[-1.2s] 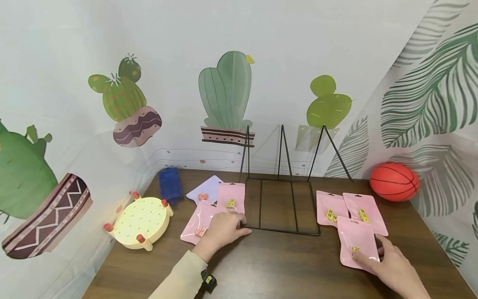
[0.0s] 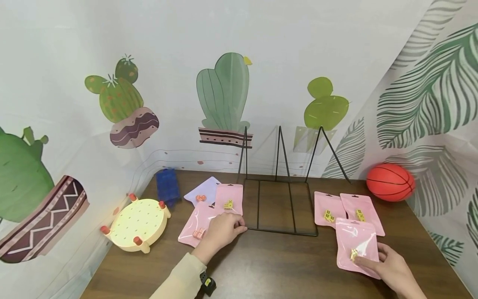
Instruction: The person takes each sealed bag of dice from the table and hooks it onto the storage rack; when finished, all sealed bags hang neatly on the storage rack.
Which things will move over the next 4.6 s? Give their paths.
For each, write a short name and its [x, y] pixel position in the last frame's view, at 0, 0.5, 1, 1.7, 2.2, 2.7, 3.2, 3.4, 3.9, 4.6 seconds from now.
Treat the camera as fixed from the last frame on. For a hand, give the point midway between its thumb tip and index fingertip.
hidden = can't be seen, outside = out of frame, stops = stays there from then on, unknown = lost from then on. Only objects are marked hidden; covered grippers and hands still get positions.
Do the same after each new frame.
pink bag of yellow dice: [357, 247] [358, 244] [355, 238] [353, 224] [350, 214] [345, 206] [334, 184] [330, 171] [323, 156] [322, 155]
right hand: [366, 251] [364, 251] [364, 250] [358, 237] [356, 229] [352, 217] [340, 196] [335, 184] [327, 168] [337, 178]

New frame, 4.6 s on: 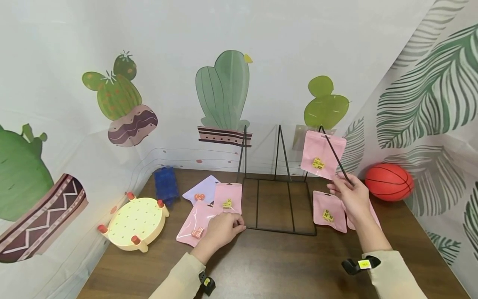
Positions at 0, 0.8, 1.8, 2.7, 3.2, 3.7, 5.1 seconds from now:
pink bag of yellow dice: [370, 216] [370, 216] [369, 217] [371, 227] [377, 225] hidden [353, 208]
right hand: [336, 178] [372, 205] [374, 216] [376, 227] [379, 229] unknown

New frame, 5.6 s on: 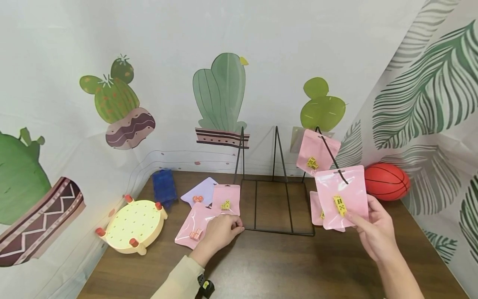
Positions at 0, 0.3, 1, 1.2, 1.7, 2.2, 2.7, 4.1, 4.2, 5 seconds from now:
pink bag of yellow dice: [342, 198] [337, 185] [327, 169] [327, 168] [323, 164] stops
pink bag of yellow dice: [317, 210] [317, 210] [317, 210] [317, 210] [317, 210] [317, 210] [327, 210] [341, 215] [341, 216] [340, 229]
right hand: [352, 206] [347, 197] [331, 180] [332, 184] [339, 196] [342, 208] [336, 210] [355, 218] [353, 220] [349, 239]

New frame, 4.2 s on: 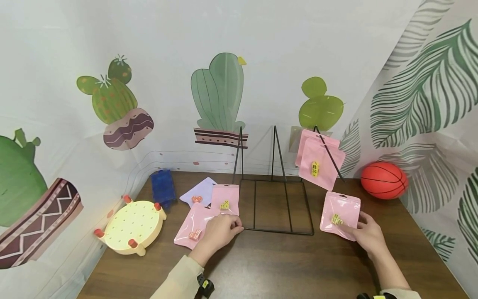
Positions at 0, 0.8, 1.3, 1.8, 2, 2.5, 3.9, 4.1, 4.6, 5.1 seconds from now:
pink bag of yellow dice: [340, 215] [337, 227] [317, 227] [302, 217] [298, 213] [292, 203] [280, 171] [279, 165] [278, 154] [277, 155]
right hand: [352, 219] [348, 238] [332, 238] [317, 230] [314, 226] [309, 217] [292, 185] [290, 179] [288, 169] [288, 174]

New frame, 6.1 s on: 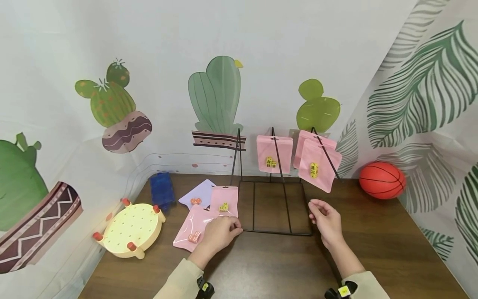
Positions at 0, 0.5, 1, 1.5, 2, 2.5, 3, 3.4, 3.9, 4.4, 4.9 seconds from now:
pink bag of orange dice: [192, 228] [192, 228] [192, 228] [192, 228] [192, 228] [201, 230] [208, 231] [215, 242] [225, 251] [249, 244] [271, 222]
left hand: [241, 231] [241, 231] [241, 230] [223, 225] [208, 230] [205, 232] [207, 234] [211, 238] [219, 245] [237, 243] [255, 229]
right hand: [311, 204] [310, 219] [308, 233] [305, 237] stops

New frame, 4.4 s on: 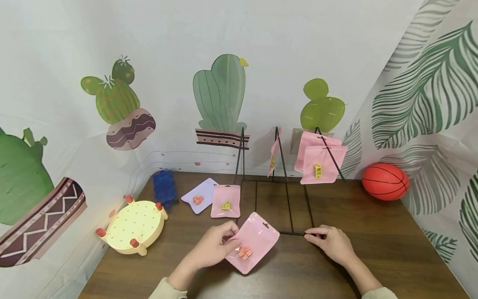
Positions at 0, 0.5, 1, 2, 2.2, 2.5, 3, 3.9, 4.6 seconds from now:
pink bag of orange dice: [252, 243] [275, 222] [283, 205] [281, 178] [280, 172] [279, 167] stops
left hand: [240, 242] [258, 228] [266, 212] [271, 188] [271, 182] [271, 179] [262, 186] [226, 196] [224, 198]

